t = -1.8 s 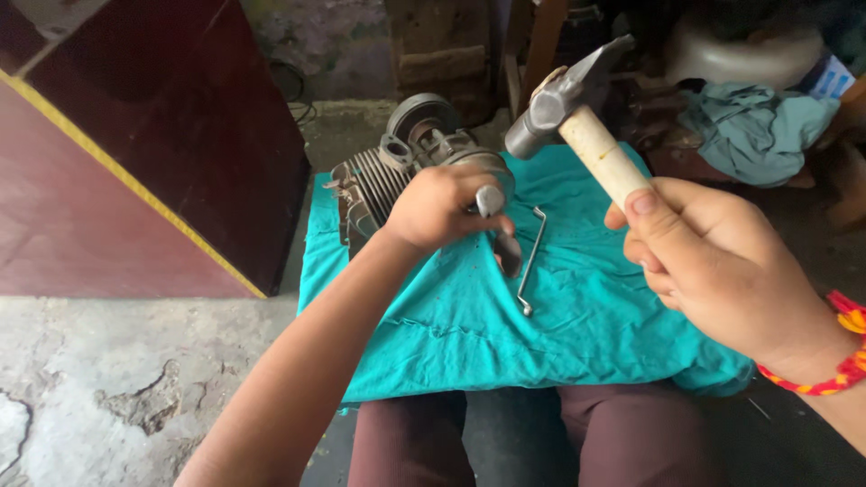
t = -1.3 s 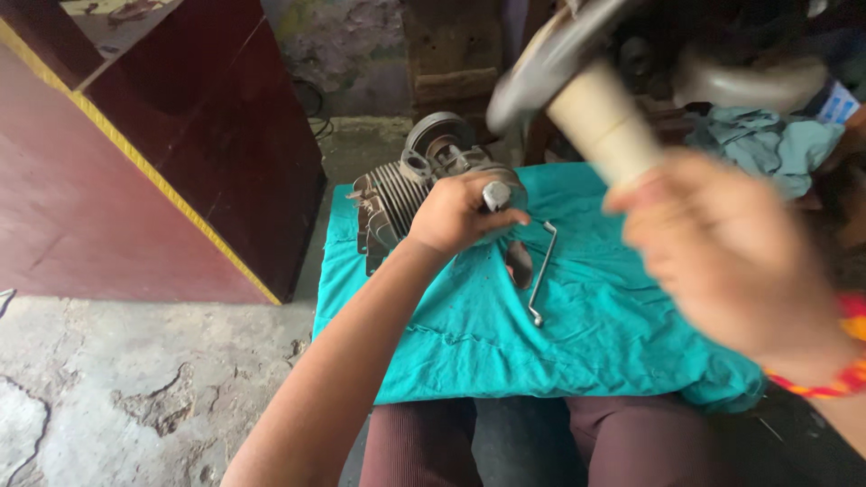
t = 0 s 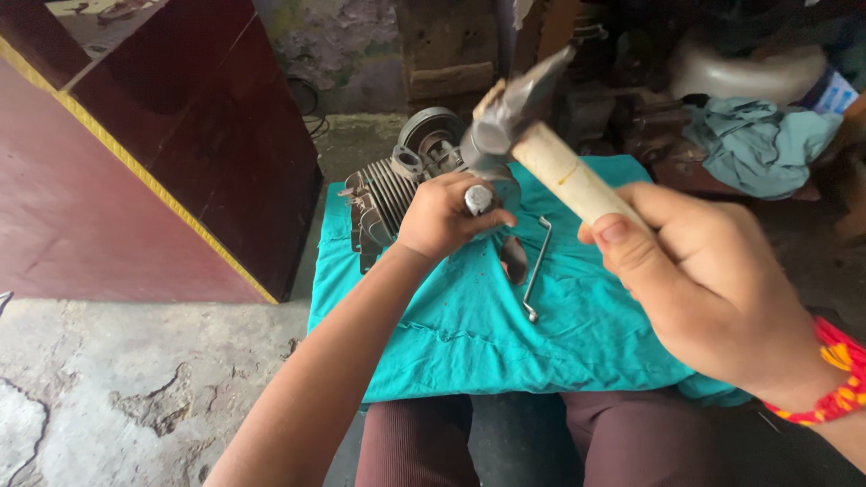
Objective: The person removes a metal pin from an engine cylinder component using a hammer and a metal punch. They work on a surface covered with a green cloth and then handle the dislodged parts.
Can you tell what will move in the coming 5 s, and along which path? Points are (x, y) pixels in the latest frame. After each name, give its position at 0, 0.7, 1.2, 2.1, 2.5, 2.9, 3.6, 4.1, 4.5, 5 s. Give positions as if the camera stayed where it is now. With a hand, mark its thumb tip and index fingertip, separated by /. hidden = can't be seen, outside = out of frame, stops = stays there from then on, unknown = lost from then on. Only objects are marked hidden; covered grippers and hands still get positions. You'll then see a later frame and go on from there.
hammer with pale wooden handle: (552, 165) (594, 167) (580, 192) (604, 210) (623, 206) (607, 221) (604, 229) (574, 251) (632, 261) (638, 271)
metal punch: (478, 200) (475, 189) (477, 187) (476, 205) (478, 180) (505, 211) (470, 214) (461, 244) (441, 192) (472, 151)
left hand: (511, 223)/(489, 197) (514, 211)/(490, 195) (517, 212)/(497, 189) (506, 222)/(484, 206) (517, 200)/(495, 191) (522, 231)/(526, 201) (506, 226)/(484, 205) (494, 251)/(473, 237) (468, 187)/(449, 189) (488, 152)/(466, 160)
right hand: (610, 227)/(597, 250) (645, 223)/(625, 250) (634, 243)/(618, 268) (640, 254)/(629, 280) (655, 251)/(633, 275) (646, 271)/(624, 292) (637, 275)/(618, 295) (598, 280)/(625, 303) (643, 284)/(664, 287) (481, 221)/(508, 239)

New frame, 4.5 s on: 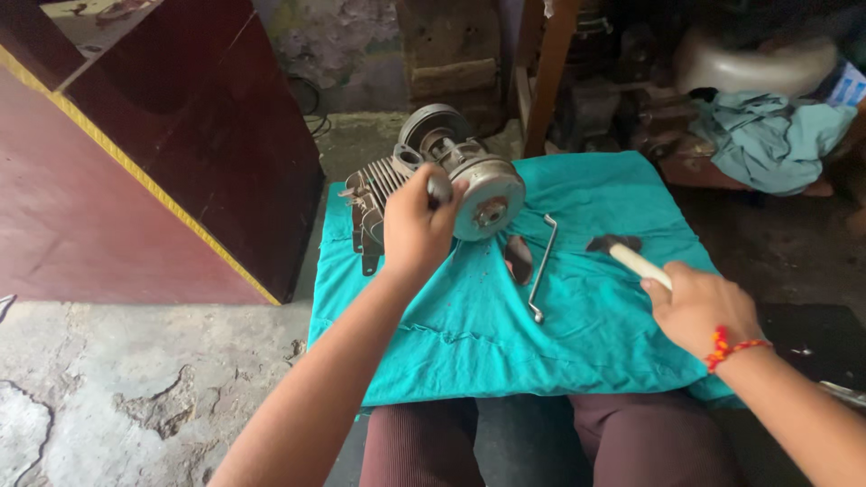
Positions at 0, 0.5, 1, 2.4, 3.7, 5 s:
hammer with pale wooden handle: (633, 261) (640, 272) (640, 272) (640, 272) (640, 272) (637, 226)
metal punch: (438, 191) (470, 149) (474, 149) (476, 152) (509, 161) (533, 165)
left hand: (466, 185)/(447, 188) (486, 149)/(464, 158) (489, 151)/(467, 160) (494, 150)/(469, 163) (550, 152)/(518, 179) (564, 157)/(537, 181)
right hand: (645, 283)/(666, 286) (479, 220)/(507, 239) (479, 232)/(518, 225) (551, 267)/(544, 261) (552, 267)/(545, 261) (661, 237)/(637, 263)

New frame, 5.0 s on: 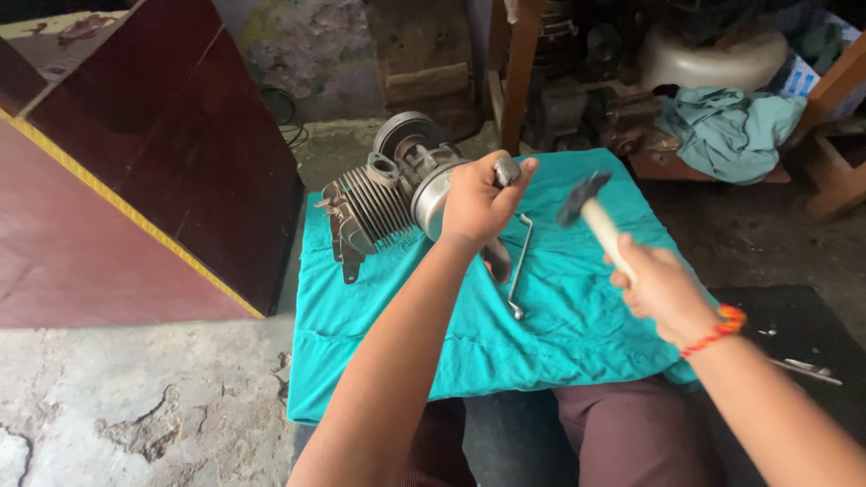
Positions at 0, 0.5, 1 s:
hammer with pale wooden handle: (602, 227) (621, 168) (660, 176)
metal punch: (505, 172) (501, 199) (453, 109)
engine with finned cylinder: (403, 192) (403, 192) (378, 159)
left hand: (533, 164)/(509, 187) (526, 195)/(501, 207) (472, 111)/(457, 96)
right hand: (631, 236)/(610, 262) (642, 194)/(611, 233) (679, 215)/(641, 243)

